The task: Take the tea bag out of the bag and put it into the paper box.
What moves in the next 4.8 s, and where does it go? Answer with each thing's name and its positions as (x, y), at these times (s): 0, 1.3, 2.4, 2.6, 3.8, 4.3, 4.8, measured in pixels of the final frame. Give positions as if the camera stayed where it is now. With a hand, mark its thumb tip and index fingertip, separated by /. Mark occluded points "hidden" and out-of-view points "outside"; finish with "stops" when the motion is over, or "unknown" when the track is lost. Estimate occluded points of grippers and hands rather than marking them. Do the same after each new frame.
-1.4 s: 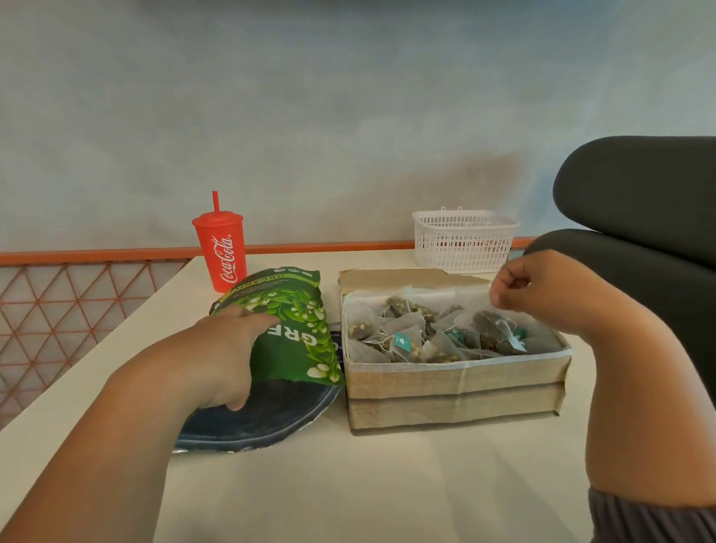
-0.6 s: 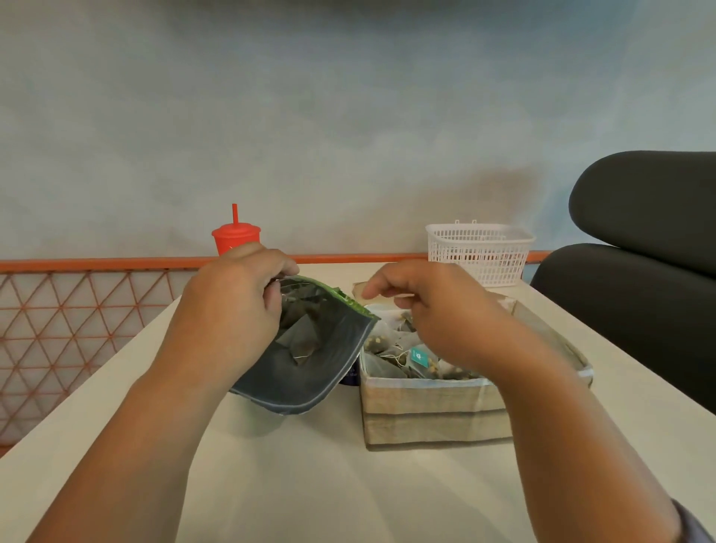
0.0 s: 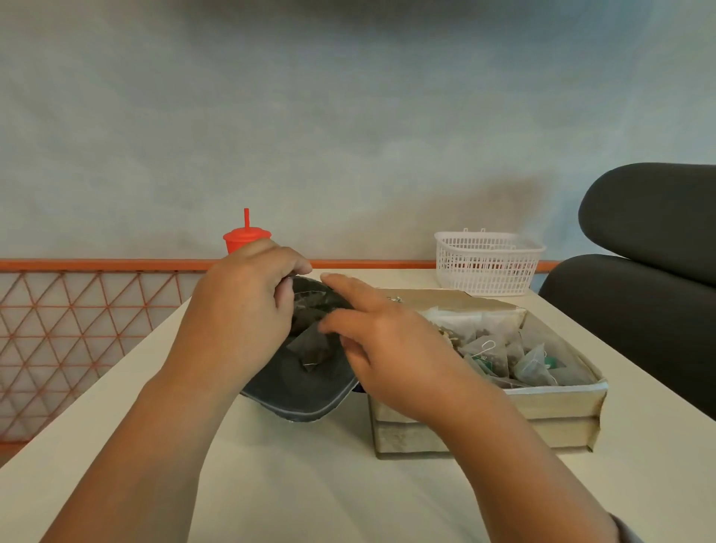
green tea pouch: (300, 353) (312, 363) (296, 388) (296, 388) (317, 359) (316, 342) (297, 324)
pyramid tea bag: (310, 345) (320, 356) (359, 309) (397, 303) hidden hidden hidden
left hand: (279, 283)/(303, 272) (313, 332)/(332, 330) (335, 290)/(356, 272) (336, 309)/(349, 268) (297, 302)/(322, 269) (304, 289)/(324, 259) (268, 269)/(287, 248)
right hand: (340, 335)/(308, 318) (352, 336)/(305, 279) (380, 296)/(377, 300) (416, 275)/(409, 284) (387, 315)/(374, 320) (380, 314)/(344, 277) (308, 413)/(303, 368)

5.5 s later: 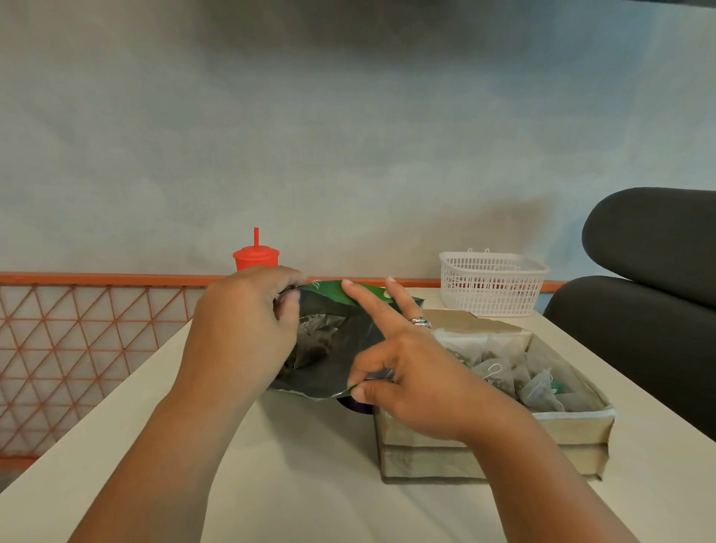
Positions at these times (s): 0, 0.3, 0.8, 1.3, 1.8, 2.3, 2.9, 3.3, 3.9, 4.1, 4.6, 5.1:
green tea pouch: (324, 336) (332, 340) (364, 307) (378, 329) (385, 315) (397, 256) (412, 243) (418, 234) (414, 238) (398, 254) (374, 301) (321, 333)
left hand: (291, 292)/(308, 280) (324, 278)/(319, 294) (272, 302)/(272, 320) (272, 347)/(266, 363) (251, 308)/(255, 316) (255, 240)/(223, 181) (273, 258)/(237, 150) (272, 248)/(256, 130) (262, 247)/(241, 141) (254, 254)/(214, 184) (305, 275)/(322, 294) (275, 322)/(280, 331)
right hand: (350, 387)/(345, 399) (350, 368)/(343, 380) (439, 302)/(427, 313) (487, 309)/(478, 314) (488, 294)/(469, 297) (523, 275)/(510, 266) (554, 305)/(519, 269) unknown

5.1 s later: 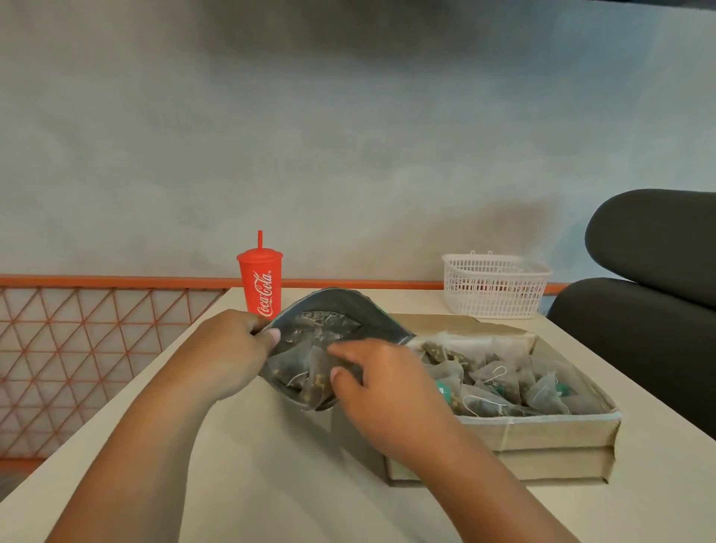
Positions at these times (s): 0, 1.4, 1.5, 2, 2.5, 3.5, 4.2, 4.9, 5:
green tea pouch: (327, 336) (318, 374) (306, 385) (300, 414) (300, 414) (315, 381) (299, 358) (314, 386) (305, 396)
pyramid tea bag: hidden (320, 411) (310, 408) (317, 385) (409, 319) hidden hidden hidden hidden
left hand: (281, 324)/(285, 333) (309, 364)/(325, 375) (306, 369)/(320, 375) (314, 344)/(331, 339) (338, 362)/(348, 329) (296, 326)/(322, 292) (341, 383)/(359, 369) (329, 344)/(340, 361) (320, 337)/(335, 347)
right hand: (338, 354)/(322, 352) (359, 365)/(320, 317) (346, 374)/(312, 331) (339, 383)/(321, 359) (434, 302)/(426, 301) (396, 340)/(373, 333) (358, 361)/(324, 312) (361, 362)/(326, 317) (355, 374)/(319, 333)

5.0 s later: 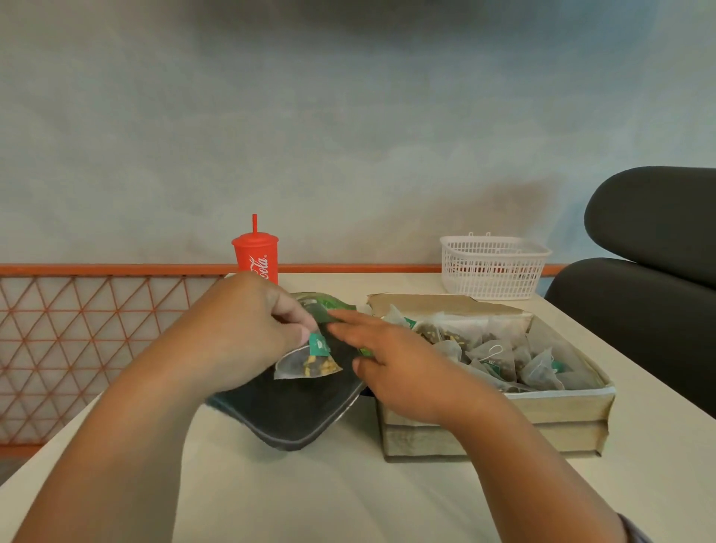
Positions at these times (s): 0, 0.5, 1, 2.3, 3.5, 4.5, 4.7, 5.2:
green tea pouch: (300, 375) (294, 385) (294, 385) (311, 355) (321, 370) (276, 352) (277, 350) (315, 346)
pyramid tea bag: (308, 359) (325, 326) (384, 323) (398, 324) stops
left hand: (313, 316)/(329, 326) (309, 301)/(324, 290) (323, 349)/(329, 329) (284, 292)/(306, 271) (347, 305)/(353, 313) (297, 366)/(299, 351) (295, 371)/(296, 370) (304, 360)/(319, 374)
right hand: (351, 353)/(313, 313) (336, 327)/(339, 314) (388, 294)/(385, 306) (427, 331)/(407, 338) (362, 331)/(328, 289) (323, 352)/(285, 300) (331, 349)/(293, 295) (357, 338)/(328, 285)

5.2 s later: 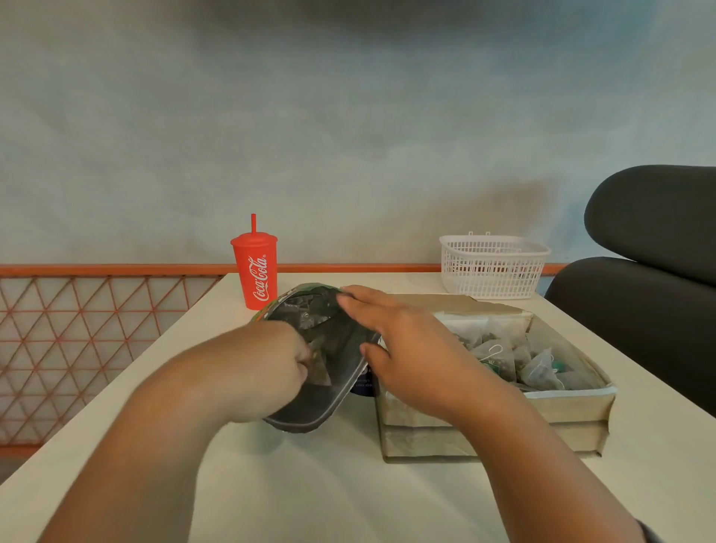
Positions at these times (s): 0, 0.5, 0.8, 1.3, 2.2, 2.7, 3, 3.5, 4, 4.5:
green tea pouch: (313, 347) (303, 340) (282, 362) (302, 378) (319, 367) (314, 366) (314, 357) (317, 357) (323, 365) (275, 355)
pyramid tea bag: (315, 366) (280, 284) (285, 285) (344, 310) (532, 274) (518, 325) stops
left hand: (303, 361)/(318, 375) (270, 264)/(281, 260) (264, 264)/(278, 268) (321, 291)/(334, 304) (328, 395)/(336, 318) (298, 345)/(331, 313) (286, 302)/(314, 288) (299, 282)/(317, 274) (358, 335)/(375, 345) (322, 361)/(322, 347)
right hand: (356, 338)/(327, 285) (361, 334)/(340, 270) (336, 365)/(303, 308) (360, 292)/(349, 267) (555, 263)/(551, 259) (555, 291)/(537, 281) (476, 274)/(465, 272) (355, 318)/(333, 293) (362, 322)/(329, 293) (335, 340)/(290, 299)

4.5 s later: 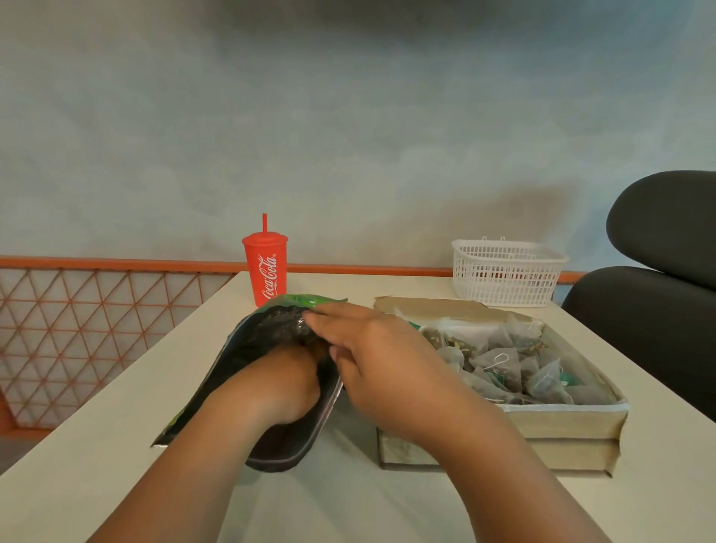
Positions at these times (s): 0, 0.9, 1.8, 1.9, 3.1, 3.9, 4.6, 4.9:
green tea pouch: (268, 353) (291, 351) (311, 350) (321, 357) (304, 378) (313, 360) (329, 355) (317, 355)
pyramid tea bag: hidden hidden (321, 367) (327, 365) (347, 303) (488, 314) (501, 340) (507, 353)
left hand: (321, 361)/(324, 347) (302, 369)/(317, 353) (304, 352)/(319, 355) (310, 338)/(326, 342) (341, 297)/(332, 291) (319, 363)/(321, 299) (295, 296)/(315, 280) (296, 293)/(313, 277)
right hand: (331, 341)/(287, 298) (357, 328)/(317, 291) (360, 326)/(327, 289) (362, 327)/(330, 289) (355, 290)/(362, 294) (490, 274)/(485, 270) (447, 303)/(435, 296) (349, 331)/(324, 316)

